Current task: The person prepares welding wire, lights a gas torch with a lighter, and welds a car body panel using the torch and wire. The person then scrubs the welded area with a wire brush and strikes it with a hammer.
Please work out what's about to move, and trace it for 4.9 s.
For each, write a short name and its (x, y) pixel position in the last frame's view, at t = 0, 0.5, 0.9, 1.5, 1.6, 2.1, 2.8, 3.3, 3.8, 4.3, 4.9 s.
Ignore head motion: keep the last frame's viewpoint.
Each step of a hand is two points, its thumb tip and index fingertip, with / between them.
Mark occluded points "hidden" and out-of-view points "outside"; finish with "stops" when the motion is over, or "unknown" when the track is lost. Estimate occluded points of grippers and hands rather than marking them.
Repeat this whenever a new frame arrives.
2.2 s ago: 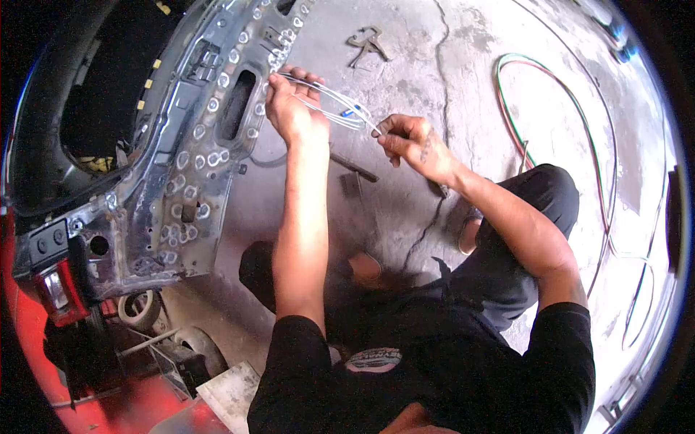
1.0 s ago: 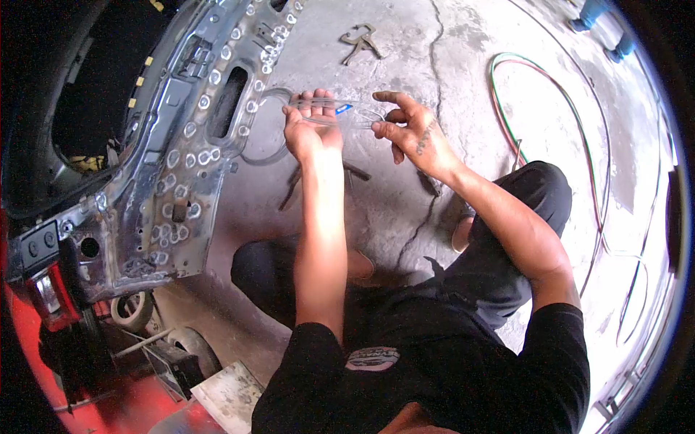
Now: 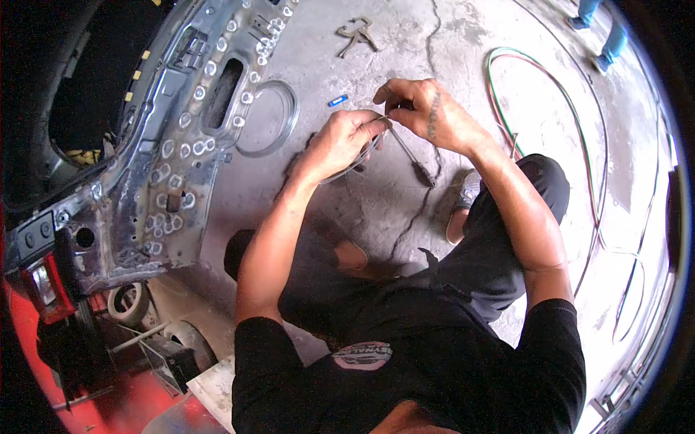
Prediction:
bundle of looped welding wire: (353, 155) (312, 80) (320, 94) (343, 132) (354, 137) (322, 149) (348, 126) (327, 109) (337, 101) (338, 122) (352, 143)
left hand: (384, 127)/(384, 134) (261, 57)/(278, 47) (265, 71)/(281, 65) (350, 126)/(347, 107) (368, 146)/(359, 139) (330, 107)/(341, 122) (323, 82)/(342, 89) (283, 79)/(299, 79) (274, 73)/(291, 74) (278, 109)/(266, 109) (370, 131)/(372, 136)
right hand: (395, 112)/(383, 100) (374, 143)/(376, 144) (370, 142)/(369, 126) (372, 138)/(373, 135) (375, 140)/(373, 133) (398, 112)/(390, 111) (376, 117)/(362, 107) (381, 121)/(374, 128) (366, 139)/(362, 144) (380, 120)/(372, 107) (391, 116)/(388, 109)

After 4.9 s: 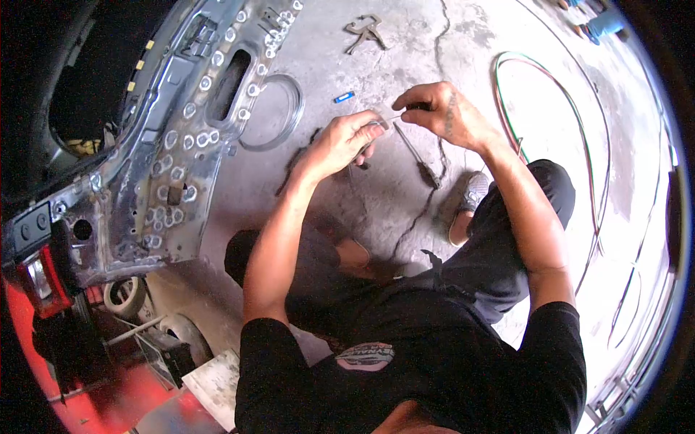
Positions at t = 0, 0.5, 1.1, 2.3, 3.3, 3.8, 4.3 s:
bundle of looped welding wire: (364, 141) (339, 100) (339, 98) (342, 133) (349, 113) (368, 131) (339, 163)
left hand: (383, 130)/(384, 135) (318, 67)/(336, 71) (283, 76)/(304, 71) (353, 98)/(362, 112) (286, 101)/(264, 97) (377, 139)/(379, 135) (361, 127)/(365, 137)
right hand: (406, 116)/(403, 109) (411, 95)/(406, 92) (377, 128)/(382, 110) (402, 94)/(396, 92) (394, 114)/(389, 106) (396, 123)/(392, 111) (412, 96)/(410, 96)

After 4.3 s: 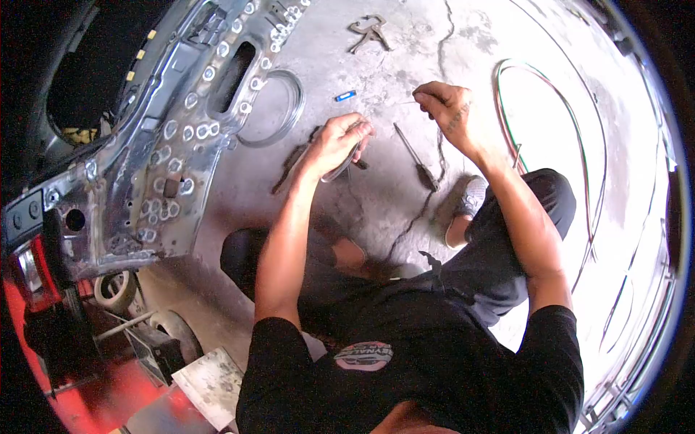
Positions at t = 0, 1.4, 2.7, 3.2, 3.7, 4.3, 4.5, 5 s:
bundle of looped welding wire: (343, 161) (348, 131) (341, 168) (340, 158) stops
blue lighter: (345, 97) (345, 97) (345, 97) (345, 97) (339, 98) (329, 101) (328, 80) (360, 153)
brass gas torch with hoses: (516, 158) (516, 158) (516, 158) (516, 158) (516, 158) (570, 62) (524, 72) (400, 118)
left hand: (368, 126)/(371, 136) (296, 90)/(314, 96) (334, 166)/(338, 166) (330, 138)/(328, 137) (350, 101)/(350, 93) (335, 107)/(330, 104) (338, 85)/(339, 85) (371, 149)/(379, 153)
right hand: (422, 98)/(419, 97) (378, 156)/(374, 150) (520, 235)/(524, 231) (504, 259)/(509, 259) (515, 250)/(517, 255) (565, 37)/(555, 30) outside (400, 188)/(405, 167)

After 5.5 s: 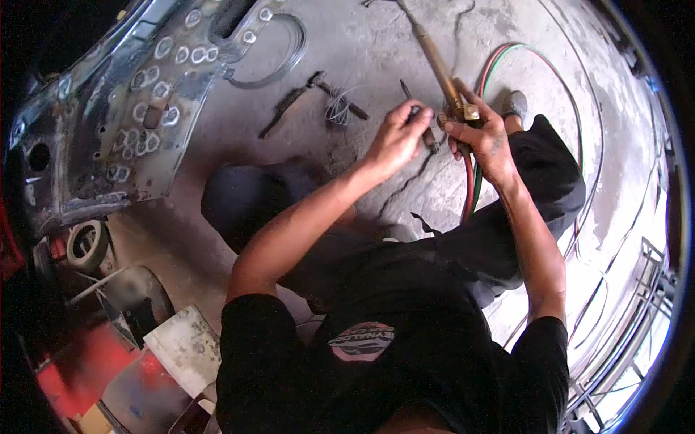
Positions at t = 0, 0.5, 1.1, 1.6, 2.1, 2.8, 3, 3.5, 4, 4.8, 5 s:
bundle of looped welding wire: (338, 107) (338, 107) (338, 107) (338, 107) (338, 107) (338, 107) (338, 107) (338, 107) (344, 97) (398, 107) (398, 107)
blue lighter: (415, 113) (422, 133) (316, 67) (312, 57) (314, 59) (317, 63) (331, 75) (361, 121) (379, 152) stops
brass gas torch with hoses: (441, 74) (433, 94) (425, 111) (421, 119) (419, 118) (419, 119) (425, 115) (475, 57) (471, 60) (478, 56) (477, 58)
left hand: (430, 111)/(428, 120) (436, 130)/(434, 136) (311, 44)/(318, 43) (300, 41)/(323, 52) (299, 42)/(322, 54) (310, 49)/(322, 59) (334, 56)/(341, 65) (384, 161)/(375, 157) (342, 107)/(335, 104) (339, 92)/(326, 86) (334, 85)/(323, 79)
right hand: (446, 127)/(452, 89) (441, 146)/(451, 109) (468, 173)/(457, 126) (466, 179)/(452, 133) (463, 177)/(449, 132) (457, 172)/(447, 131) (453, 165)/(449, 127) (497, 83)/(488, 80) (488, 64)/(480, 76) (492, 66)/(487, 71) (490, 66)/(485, 72)

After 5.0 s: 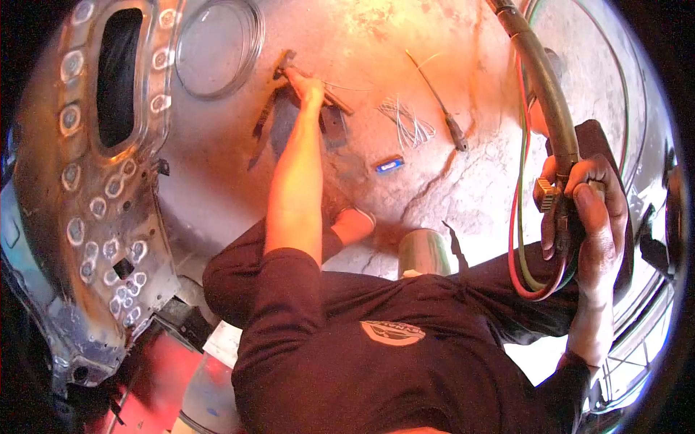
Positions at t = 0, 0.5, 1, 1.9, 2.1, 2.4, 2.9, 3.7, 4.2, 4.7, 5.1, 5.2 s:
brass gas torch with hoses: (549, 92) (564, 95) (570, 94) (574, 92) (573, 94) (577, 104) (570, 96) (570, 92) (571, 101) (574, 128) (559, 137) (551, 147)
hammer: (319, 89) (304, 73) (307, 82) (319, 74) (334, 77) (325, 80) stops
single short piece of welding wire: (347, 88) (347, 88) (350, 89) (329, 78) (325, 76) (318, 73) (323, 69) (321, 55) stops
left hand: (314, 73)/(298, 68) (302, 92)/(302, 77) (335, 89)/(337, 84) (320, 82)/(319, 75) (336, 82)/(336, 72) (319, 82)/(318, 80) (321, 68)/(317, 67) (328, 70)/(321, 73) (318, 65)/(317, 73) (404, 96)/(397, 91) (390, 121)/(389, 119) (384, 125)/(386, 124)
right hand: (584, 186)/(569, 183) (599, 180)/(583, 183) (606, 171)/(580, 172) (606, 166)/(583, 161) (606, 168)/(584, 164) (600, 174)/(577, 165) (602, 164)/(576, 124) (603, 161)/(574, 131) (603, 170)/(574, 133) (604, 184)/(582, 132) (594, 205)/(569, 150) (588, 210)/(563, 155)

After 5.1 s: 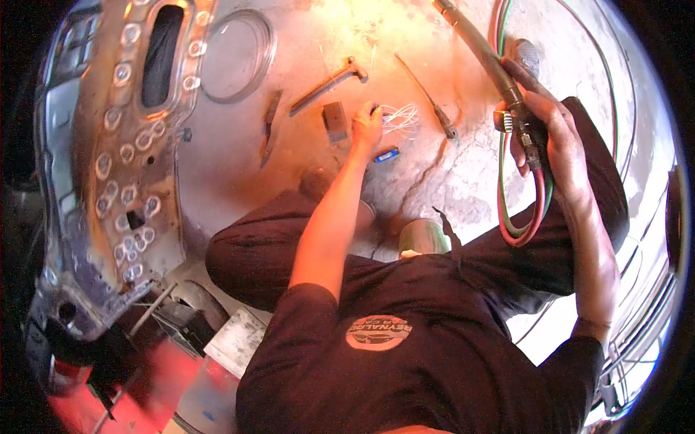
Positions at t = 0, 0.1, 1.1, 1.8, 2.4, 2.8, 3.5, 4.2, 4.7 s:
bundle of looped welding wire: (397, 118) (390, 120) (367, 156) (359, 151) (382, 135) stops
brass gas torch with hoses: (485, 56) (482, 65) (454, 125) (424, 112) (416, 110) stops
left hand: (381, 109)/(381, 109) (376, 111)/(377, 111) (354, 140)/(356, 136) (348, 132)/(350, 131) (353, 126)/(356, 124) stops
right hand: (534, 97)/(505, 71) (531, 103)/(501, 76) (495, 146)/(468, 121) (459, 119)/(437, 112) (444, 114)/(428, 113) (442, 114)/(428, 112) (435, 127)/(426, 111) stops

